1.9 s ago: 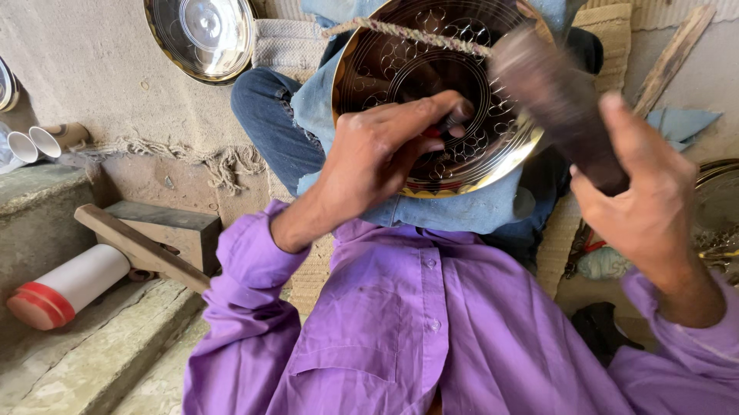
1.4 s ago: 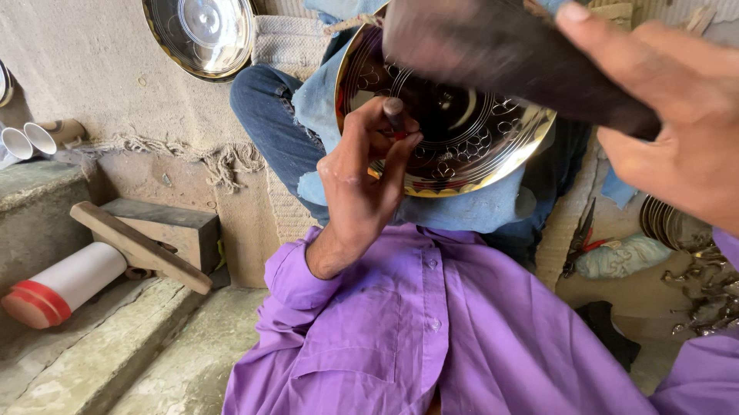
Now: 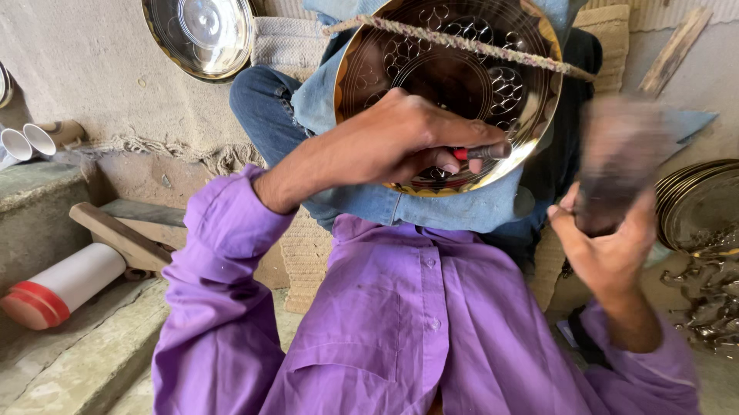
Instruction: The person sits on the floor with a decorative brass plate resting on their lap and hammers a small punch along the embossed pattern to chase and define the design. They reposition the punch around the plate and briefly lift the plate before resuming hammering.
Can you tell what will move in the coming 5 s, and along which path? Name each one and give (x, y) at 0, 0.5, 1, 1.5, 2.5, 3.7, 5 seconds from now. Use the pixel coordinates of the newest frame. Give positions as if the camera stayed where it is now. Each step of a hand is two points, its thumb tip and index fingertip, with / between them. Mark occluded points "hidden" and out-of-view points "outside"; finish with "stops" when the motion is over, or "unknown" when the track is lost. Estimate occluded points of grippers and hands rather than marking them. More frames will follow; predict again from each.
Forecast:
dark engraved brass plate: (448, 85) (448, 85) (448, 85) (462, 81) (452, 86) stops
small metal punch with red band: (479, 152) (472, 192) (443, 67) (436, 85) (525, 133) (460, 113) (502, 128)
dark wooden mallet: (614, 167) (593, 233) (615, 149) (674, 58) (700, 173) (576, 85) (602, 126)
left hand: (439, 163)/(501, 132) (444, 194)/(504, 194) (438, 91)/(446, 46) (437, 95)/(438, 56) (503, 152)/(556, 111) (461, 127)/(457, 80) (492, 148)/(524, 96)
right hand: (564, 205)/(610, 159) (545, 213)/(587, 212) (523, 177)/(623, 140) (564, 130)/(665, 73) (604, 207)/(720, 184) (670, 128)/(673, 48) (638, 170)/(698, 107)

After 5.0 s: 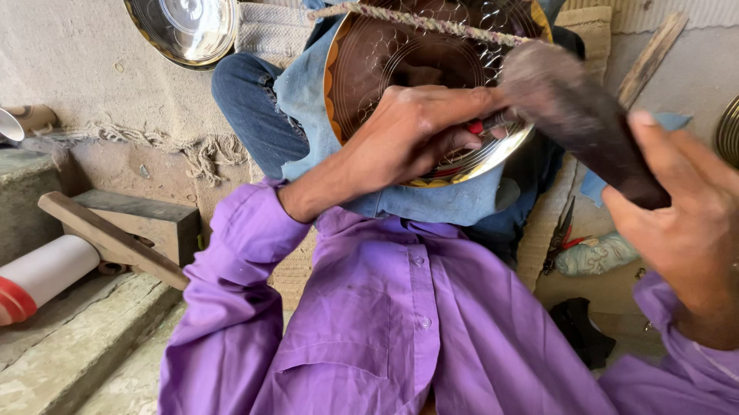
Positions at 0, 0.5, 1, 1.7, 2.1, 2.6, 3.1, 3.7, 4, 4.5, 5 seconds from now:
small metal punch with red band: (487, 123) (498, 172) (488, 188) (479, 129) (447, 112) (432, 118) (422, 107) (478, 128) (486, 140) (486, 175) (472, 203)
dark wooden mallet: (583, 124) (610, 218) (545, 215) (572, 133) (550, 92) (534, 88) (540, 80) (669, 207) (672, 175) (550, 195) (570, 266)
left hand: (477, 144)/(508, 91) (471, 180)/(532, 166) (463, 188)/(522, 199) (462, 145)/(494, 97) (442, 133)/(446, 79) (436, 134)/(436, 87) (443, 129)/(433, 85) (468, 153)/(500, 98) (467, 163)/(509, 115) (458, 180)/(522, 165) (443, 198)/(501, 218)
right hand: (616, 169)/(674, 107) (551, 213)/(609, 213) (548, 209)/(585, 219) (584, 179)/(652, 125) (614, 153)/(637, 77) (610, 138)/(591, 61) (624, 126)/(593, 52) (611, 196)/(692, 170) (589, 193)/(638, 174) (546, 219)/(610, 208) (540, 214)/(560, 223)

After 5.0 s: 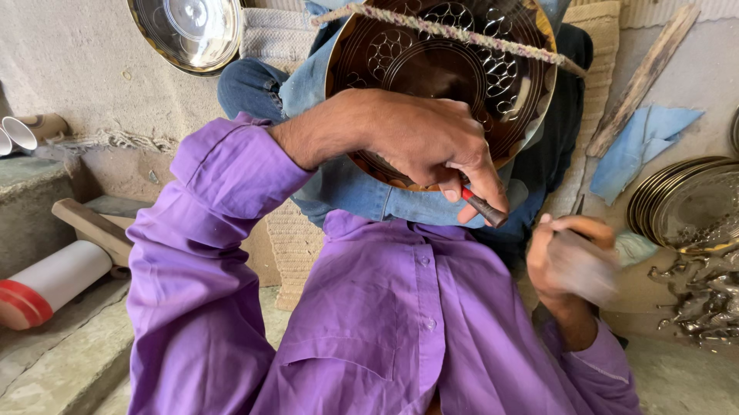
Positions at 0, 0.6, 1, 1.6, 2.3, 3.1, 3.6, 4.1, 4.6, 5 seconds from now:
small metal punch with red band: (479, 204) (481, 165) (451, 125) (468, 141) (400, 135) (405, 122) (418, 105) (475, 169) (470, 179) (458, 138)
dark wooden mallet: (581, 265) (547, 183) (578, 162) (631, 149) (490, 96) (509, 60) (588, 92) (603, 189) (540, 206) (541, 157)
left hand: (450, 199)/(509, 219) (463, 174)/(515, 148) (451, 147)/(473, 96) (446, 161)/(491, 114) (415, 142)/(387, 112) (417, 139)/(397, 105) (432, 130)/(426, 76) (448, 186)/(505, 161) (445, 186)/(506, 172) (440, 159)/(474, 115)
right hand: (549, 213)/(569, 222) (549, 209)/(600, 197) (558, 195)/(618, 168) (577, 192)/(641, 158) (603, 126)/(523, 60) (600, 116)/(555, 43) (589, 184)/(629, 68) (532, 231)/(604, 200) (529, 223)/(584, 220) (559, 203)/(599, 156)

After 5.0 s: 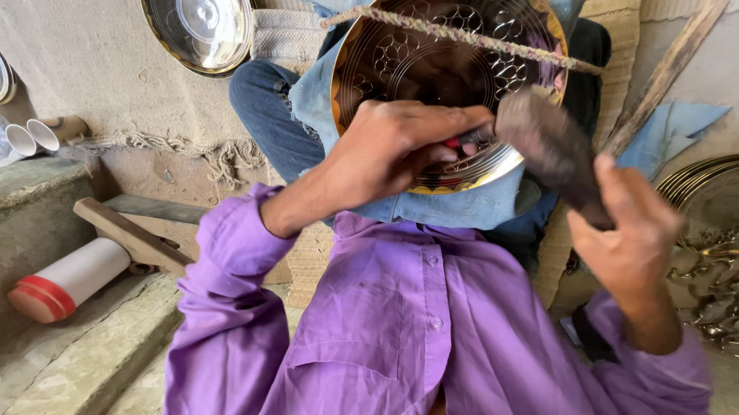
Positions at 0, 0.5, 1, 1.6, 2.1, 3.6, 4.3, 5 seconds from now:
small metal punch with red band: (468, 137) (408, 118) (398, 116) (462, 125) (482, 166) (394, 108) (403, 110) (432, 112)
dark wooden mallet: (554, 156) (533, 80) (682, 65) (581, 106) (607, 179) (526, 82) (517, 83) (539, 90)
left hand: (450, 158)/(485, 114) (422, 134)/(406, 98) (418, 127)/(391, 92) (449, 147)/(475, 97) (452, 178)/(512, 155) (412, 122)/(392, 84) (422, 119)/(399, 87) (436, 124)/(442, 77)
right hand: (573, 202)/(615, 155) (614, 138)/(578, 63) (621, 118)/(615, 35) (598, 170)/(626, 95) (550, 215)/(642, 190) (597, 127)/(576, 56) (622, 119)/(566, 51) (601, 141)/(593, 57)

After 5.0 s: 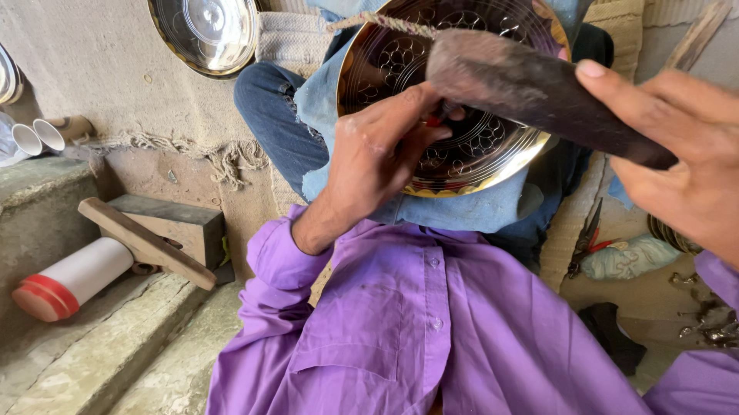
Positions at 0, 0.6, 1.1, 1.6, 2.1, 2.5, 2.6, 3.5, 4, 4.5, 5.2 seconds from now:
small metal punch with red band: (436, 115) (475, 143) (478, 150) (436, 61) (415, 98) (433, 112) (446, 116) (500, 169) (496, 172) (489, 149) (456, 128)
dark wooden mallet: (543, 95) (555, 160) (567, 173) (644, 129) (678, 53) (695, 109) (675, 156) (665, 242) (613, 188) (613, 148) (547, 123)
left hand: (440, 127)/(447, 81) (453, 153)/(500, 113) (449, 161)/(507, 132) (432, 83)/(441, 46) (434, 105)/(428, 75) (444, 127)/(442, 104) (458, 135)/(459, 89) (472, 183)/(529, 154) (468, 178)/(528, 154) (465, 170)/(509, 123) (440, 146)/(455, 93)
right hand: (605, 146)/(598, 62) (570, 194)/(626, 151) (576, 199)/(616, 184) (541, 176)/(633, 131) (564, 114)/(673, 59) (569, 127)/(682, 74) (558, 147)/(667, 109) (601, 242)/(720, 237) (563, 214)/(626, 195) (569, 201)/(622, 153) (589, 168)/(590, 104)

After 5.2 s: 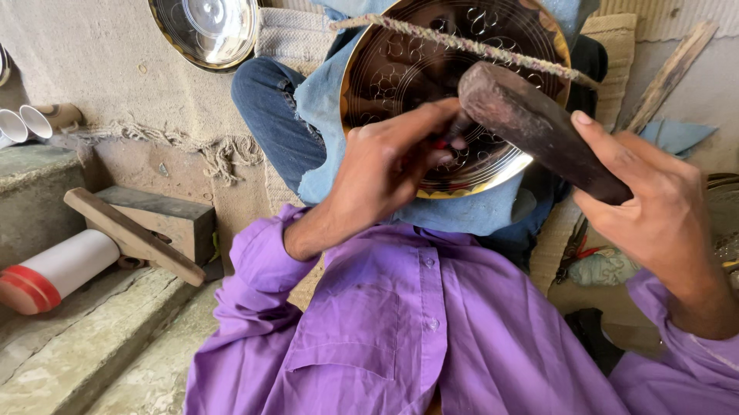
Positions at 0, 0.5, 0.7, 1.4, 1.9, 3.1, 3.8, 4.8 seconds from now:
small metal punch with red band: (453, 131) (383, 138) (384, 140) (404, 130) (409, 137) (474, 160) (464, 150) (399, 136)
dark wooden mallet: (540, 130) (518, 94) (535, 63) (589, 50) (509, 103) (643, 167) (553, 156) (506, 85)
left hand: (437, 149)/(453, 97) (407, 146)/(373, 121) (408, 147)/(374, 123) (420, 148)/(396, 108) (422, 147)/(402, 105) (454, 176)/(500, 138) (441, 165)/(485, 124) (423, 148)/(394, 121)
right hand: (580, 177)/(583, 114) (587, 130)/(578, 73) (600, 115)/(578, 41) (633, 98)/(623, 23) (627, 143)/(574, 83) (556, 252)/(674, 190) (561, 207)/(624, 156) (569, 137)/(542, 51)

